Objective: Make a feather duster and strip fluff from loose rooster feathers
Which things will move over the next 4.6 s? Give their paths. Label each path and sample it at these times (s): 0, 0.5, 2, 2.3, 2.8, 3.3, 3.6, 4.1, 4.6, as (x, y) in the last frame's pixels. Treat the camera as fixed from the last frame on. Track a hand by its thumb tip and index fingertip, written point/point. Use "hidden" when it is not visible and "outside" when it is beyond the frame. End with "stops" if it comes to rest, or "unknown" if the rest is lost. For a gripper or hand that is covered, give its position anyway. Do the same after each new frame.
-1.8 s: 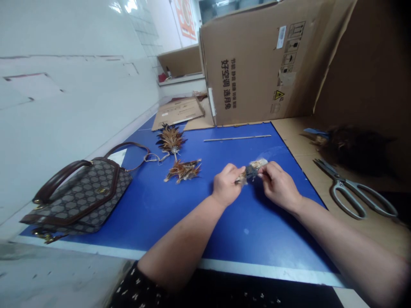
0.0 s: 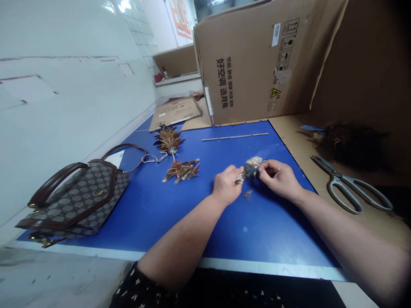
right hand: (259, 171)/(261, 174) (258, 169)/(259, 169) (257, 176)/(252, 175) (255, 180)/(247, 178) (254, 171)/(256, 170) (255, 174)/(258, 175) (259, 174)/(261, 175) (258, 169)/(260, 171) (257, 168)/(259, 171)

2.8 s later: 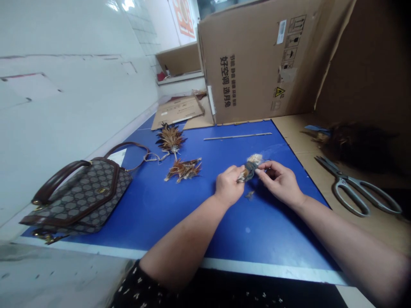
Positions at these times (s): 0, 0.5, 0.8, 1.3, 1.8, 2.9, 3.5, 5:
brown feather bundle wrapped in dark cloth: (250, 169) (252, 174) (253, 175) (249, 169) (250, 169) (252, 170) (252, 170) (262, 185)
left hand: (241, 175)/(246, 169) (243, 180)/(249, 170) (247, 178)/(249, 172) (242, 177)/(246, 171) (241, 178)/(246, 169) (247, 177)/(249, 174) (248, 176)/(247, 178) (243, 172)/(243, 165)
right hand: (257, 171)/(259, 170) (259, 174)/(262, 175) (262, 175)/(264, 175) (262, 169)/(263, 171) (260, 168)/(262, 171) (261, 171)/(260, 172) (264, 170)/(264, 169) (258, 179)/(270, 186)

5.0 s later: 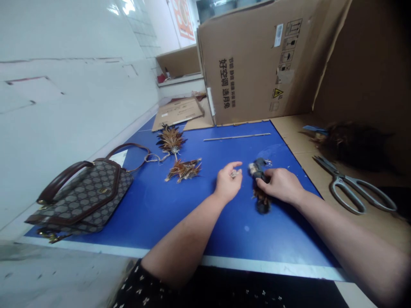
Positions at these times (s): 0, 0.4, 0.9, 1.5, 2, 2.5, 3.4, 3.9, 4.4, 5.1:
brown feather bundle wrapped in dark cloth: (261, 185) (255, 176) (250, 179) (256, 177) (253, 179) (253, 181) (258, 194) (259, 195) (254, 189) (246, 189)
small bunch of loose feathers: (234, 174) (239, 175) (242, 176) (235, 173) (240, 176) (242, 177) (242, 177) (242, 178) (242, 178) (231, 170)
left hand: (242, 172)/(242, 165) (245, 172)/(246, 167) (243, 177)/(245, 171) (244, 176)/(243, 173) (247, 178)/(247, 176) (248, 180)/(249, 177) (245, 180)/(247, 178) (246, 180)/(247, 179) (248, 179)/(249, 179) (236, 171)/(236, 169)
right hand: (257, 179)/(268, 185) (256, 178)/(260, 179) (254, 184)/(254, 185) (255, 182)/(254, 175) (253, 178)/(250, 177) (253, 178)/(255, 182) (252, 180)/(250, 178) (253, 178)/(253, 181) stops

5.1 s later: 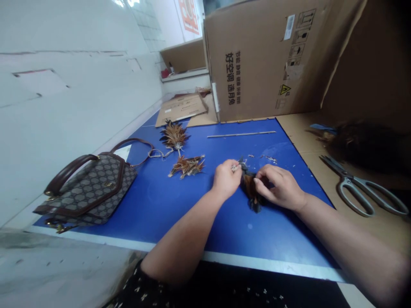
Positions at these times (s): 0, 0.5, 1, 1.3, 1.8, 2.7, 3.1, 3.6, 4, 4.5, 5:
brown feather bundle wrapped in dark cloth: (250, 187) (256, 191) (246, 190) (247, 190) (244, 189) (251, 188) (258, 180) (253, 175) (248, 171) (252, 176) (256, 182)
small bunch of loose feathers: (235, 168) (243, 172) (241, 172) (240, 171) (236, 170) hidden hidden (245, 175) (241, 172) (248, 177) (250, 180)
left hand: (240, 168)/(241, 166) (247, 172)/(248, 170) (249, 172)/(248, 171) (248, 171)/(247, 170) (245, 170)/(246, 169) unknown
right hand: (258, 182)/(258, 180) (258, 179)/(255, 178) (254, 182)/(256, 180) (256, 179)/(255, 178) (259, 181)/(260, 186) (267, 170)/(262, 168) (280, 164)/(275, 165) (272, 170)/(268, 169) (270, 170)/(265, 176) (263, 172)/(259, 171) (264, 174)/(268, 176)

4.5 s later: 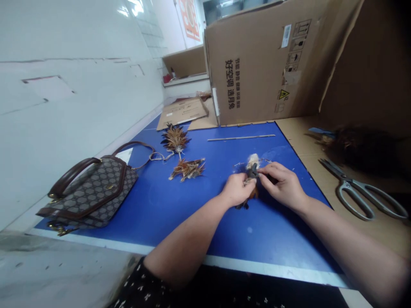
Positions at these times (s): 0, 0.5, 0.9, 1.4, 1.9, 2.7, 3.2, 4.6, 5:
left hand: (255, 180)/(251, 187) (260, 184)/(251, 191) (262, 176)/(256, 186) (260, 177)/(255, 188) (260, 183)/(254, 191) (255, 177)/(251, 189) (258, 179)/(254, 190) (246, 167)/(239, 175) unknown
right hand: (262, 176)/(258, 174) (264, 177)/(267, 180) (267, 173)/(267, 171) (266, 174)/(265, 170) (266, 174)/(263, 172) (264, 176)/(260, 172) (263, 178)/(259, 174) (268, 179)/(264, 175) (263, 180)/(259, 174)

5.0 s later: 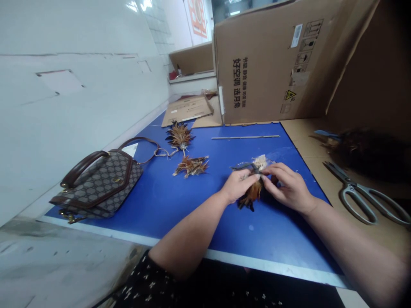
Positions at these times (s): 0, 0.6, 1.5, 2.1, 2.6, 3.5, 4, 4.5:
brown feather bundle wrapped in dark cloth: (254, 183) (254, 183) (256, 171) (254, 183) (255, 186) (256, 189) stops
right hand: (267, 180)/(262, 173) (263, 178)/(262, 172) (257, 182)/(263, 192) (267, 180)/(276, 187) (269, 180)/(263, 174) (268, 180)/(266, 181) (267, 180)/(263, 178) (270, 179)/(270, 183)

